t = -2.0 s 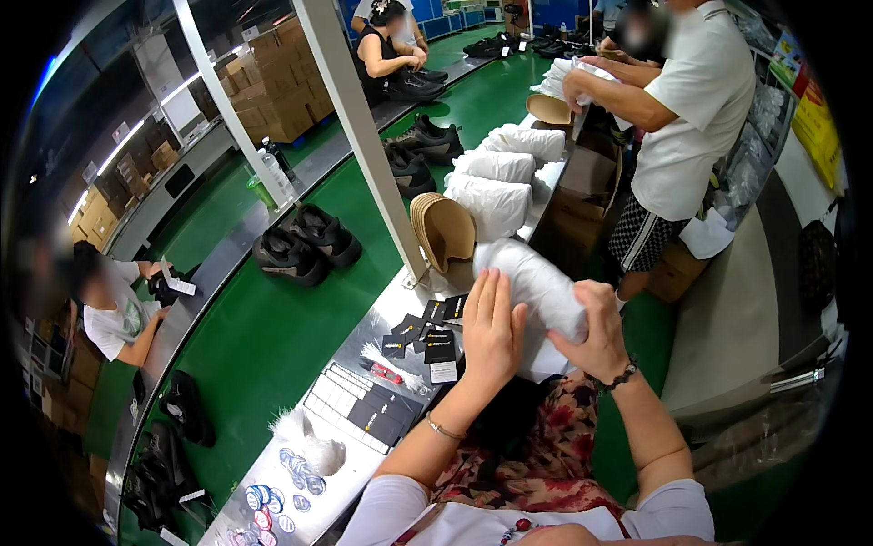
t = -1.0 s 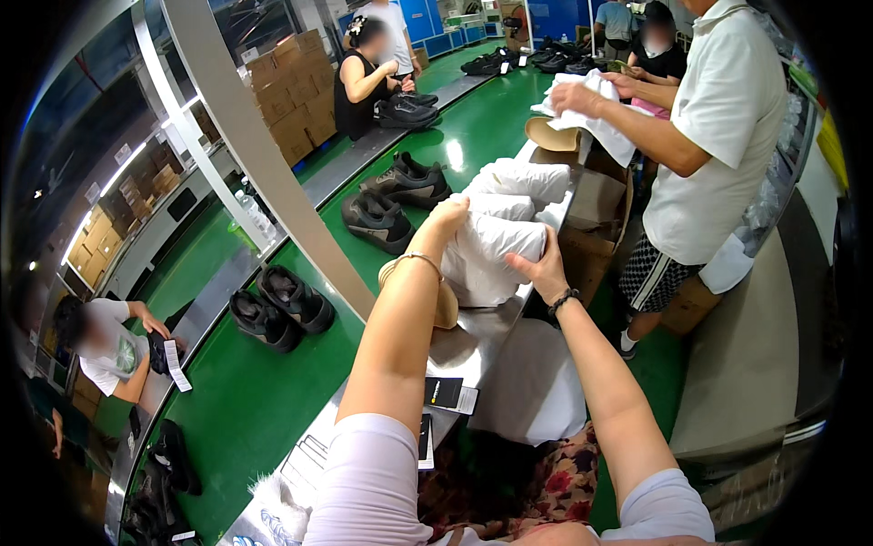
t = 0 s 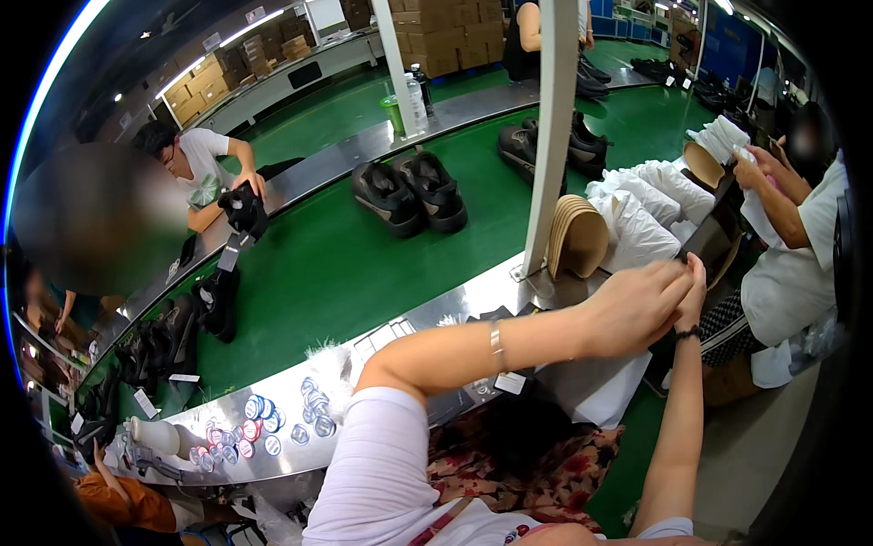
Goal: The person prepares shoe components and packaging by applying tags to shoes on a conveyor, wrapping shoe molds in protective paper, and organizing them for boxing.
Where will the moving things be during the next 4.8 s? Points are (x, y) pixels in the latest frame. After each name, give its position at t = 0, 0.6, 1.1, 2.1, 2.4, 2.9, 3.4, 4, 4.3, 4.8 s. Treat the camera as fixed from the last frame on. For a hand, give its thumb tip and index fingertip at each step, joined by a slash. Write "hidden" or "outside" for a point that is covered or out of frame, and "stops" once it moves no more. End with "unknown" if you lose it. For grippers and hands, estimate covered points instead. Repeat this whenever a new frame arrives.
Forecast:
black and white hang tag set: (565, 332) (565, 332) (565, 332) (579, 320) (555, 307) (434, 269) (448, 256) (462, 235) (449, 238) (459, 252)
left hand: (671, 317)/(691, 281) (291, 325)/(292, 315) (425, 389)/(424, 379) (483, 339)/(479, 335) (478, 307)/(477, 302) (422, 204)/(425, 190) (420, 223)/(420, 239) (429, 208)/(432, 216) (427, 212)/(430, 218) (409, 219)/(411, 224)
right hand: (677, 270)/(689, 253) (480, 358)/(480, 353) (551, 289)/(551, 285) (534, 283)/(535, 284) (557, 254)/(556, 253) (429, 203)/(432, 202) (441, 229)/(438, 229) (454, 201)/(451, 202) (437, 210)/(436, 210) (433, 220)/(437, 223)

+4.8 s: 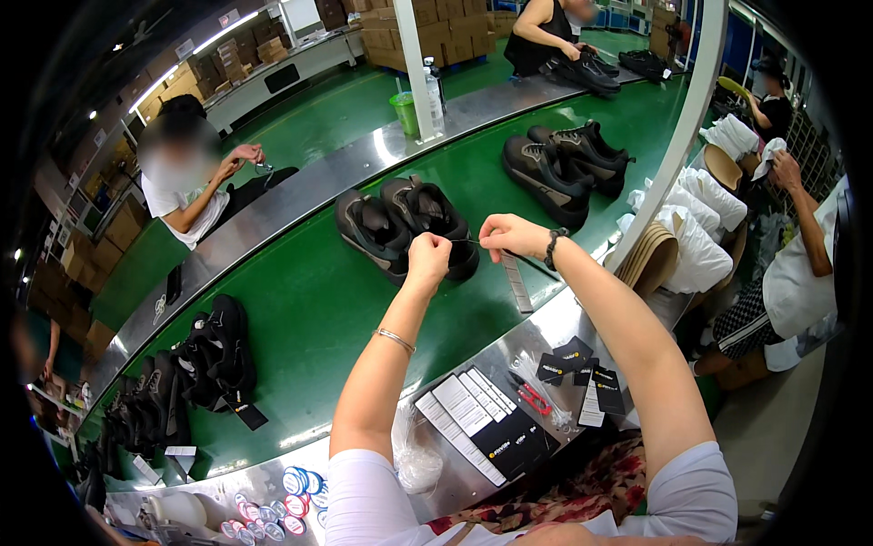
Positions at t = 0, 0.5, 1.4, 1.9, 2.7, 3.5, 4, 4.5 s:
black and white hang tag set: (520, 283) (467, 293) (454, 282) (453, 285) (429, 299) stops
black and white hang tag set: (602, 396) (602, 396) (602, 396) (602, 396) (602, 396) (600, 401) (620, 381) (555, 248)
left hand: (445, 242)/(446, 248) (449, 242)/(450, 245) (450, 227)/(456, 229) (435, 245)/(436, 233) (405, 258)/(404, 257) (555, 372)/(550, 367) (600, 329)/(590, 325) (544, 225)/(541, 201)
right hand: (483, 245)/(486, 247) (472, 257)/(459, 240) (460, 229)/(460, 232) (440, 246)/(440, 247) (555, 251)/(550, 249) (590, 381)/(597, 360) (618, 344)/(614, 348) (549, 175)/(547, 177)

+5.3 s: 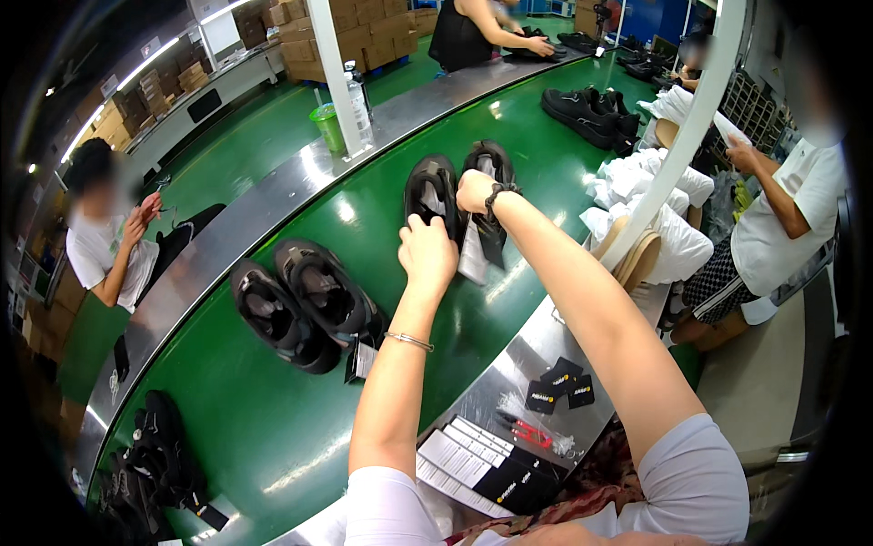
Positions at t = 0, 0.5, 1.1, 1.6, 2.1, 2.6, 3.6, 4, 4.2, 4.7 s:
black and white hang tag set: (477, 253) (547, 308) (542, 303) (539, 298) (516, 298) (499, 295) (464, 288) (460, 290) (456, 291) (452, 296)
black and gray sneaker, left foot: (431, 199) (427, 224) stops
left hand: (445, 243)/(435, 228) (459, 232)/(456, 230) (461, 225)/(461, 227) (452, 228)/(455, 233) (443, 233)/(442, 235) (435, 239)/(435, 242) (431, 245)/(432, 248) (427, 248)/(427, 251) stops
right hand: (460, 199)/(464, 199) (519, 238)/(518, 239) (513, 235)/(512, 237) (499, 232)/(501, 233) (475, 246)/(474, 247) (477, 260)/(468, 257) (438, 235)/(436, 237) (431, 241)/(430, 241) (427, 244)/(425, 246) (425, 252)/(423, 242)

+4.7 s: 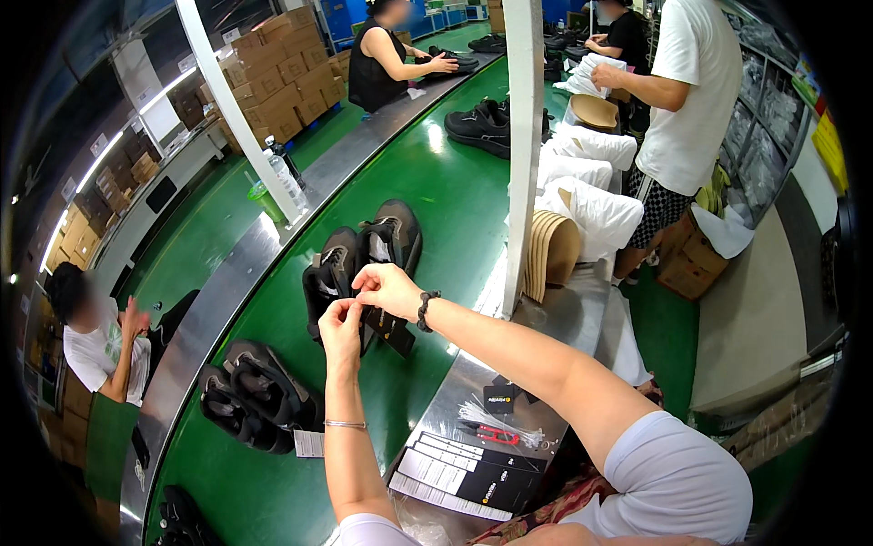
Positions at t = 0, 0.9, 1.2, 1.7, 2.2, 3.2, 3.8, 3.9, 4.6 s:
black and white hang tag set: (391, 330) (458, 366) stops
black and gray sneaker, right foot: (391, 246) (396, 268) (401, 257) (534, 304) stops
left hand: (359, 300)/(361, 302) (388, 298)/(383, 294) (403, 291)/(365, 287) (558, 320)/(525, 292) (615, 387)/(601, 368) (614, 396)/(603, 379) (605, 397)/(592, 382) stops
right hand: (359, 298)/(357, 290) (684, 397)/(681, 388) (741, 488)/(742, 489) unknown

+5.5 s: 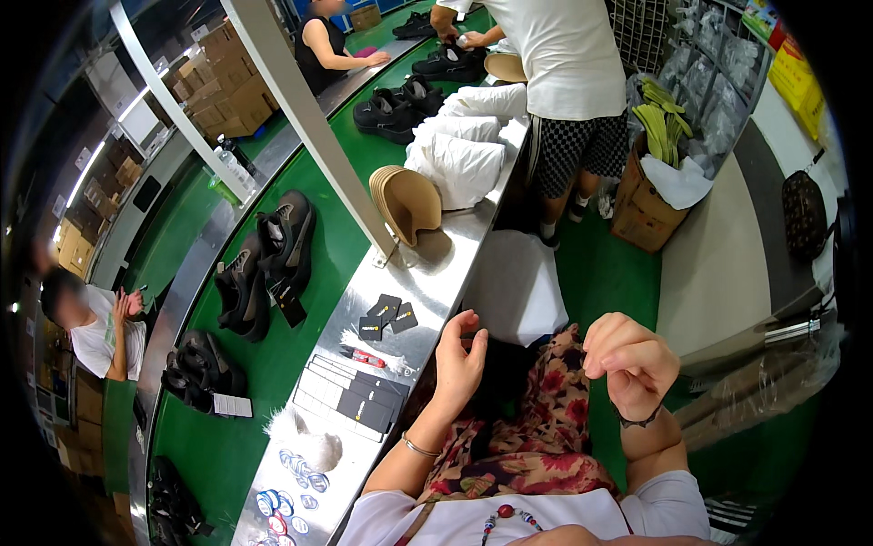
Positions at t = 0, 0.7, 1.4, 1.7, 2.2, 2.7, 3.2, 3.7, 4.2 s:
left hand: (484, 332)/(473, 313) (477, 326)/(466, 310) (477, 327)/(466, 311) (476, 329)/(465, 313) (472, 331)/(461, 315) (462, 333)/(453, 317) (462, 333)/(455, 318) (476, 342)/(470, 325) (503, 368)/(496, 358)
right hand: (612, 379)/(607, 363) (574, 331)/(569, 326) (557, 322)/(548, 317) (552, 318)/(541, 313) (553, 310)/(543, 305) (532, 313)/(524, 310) (509, 481)/(500, 473) (520, 516)/(504, 506) (565, 300)/(562, 315)

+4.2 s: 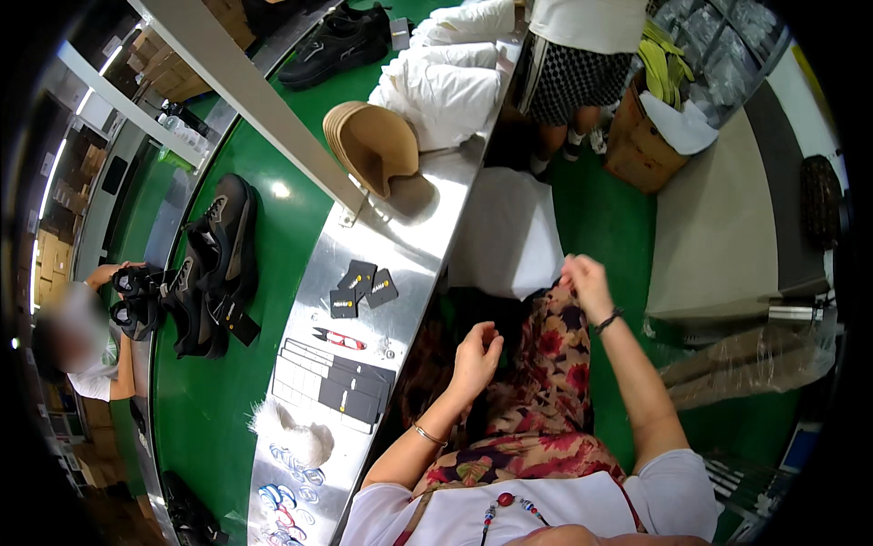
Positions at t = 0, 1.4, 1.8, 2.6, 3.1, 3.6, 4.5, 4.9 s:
white tissue paper sheet: (503, 232) (509, 229) (504, 228) (537, 256) (501, 156) (452, 120) (514, 137) (590, 297)
brown cardboard shoe mold: (379, 146) (379, 146) (379, 146) (379, 146) (379, 146) (380, 160) (420, 155) (520, 288)
left hand: (500, 337)/(491, 325) (495, 296)/(488, 294) (490, 263)/(484, 263) (537, 294)/(530, 286) (356, 158)/(345, 133) (363, 116)/(366, 114) (349, 99)/(345, 87) (464, 208)/(527, 206)
right hand: (569, 258)/(565, 274) (510, 251)/(514, 250) (508, 253)/(513, 252) (523, 223)/(525, 193) (454, 162)/(450, 162) (373, 116)/(372, 112) (454, 123)/(456, 124) (526, 200)/(522, 193)

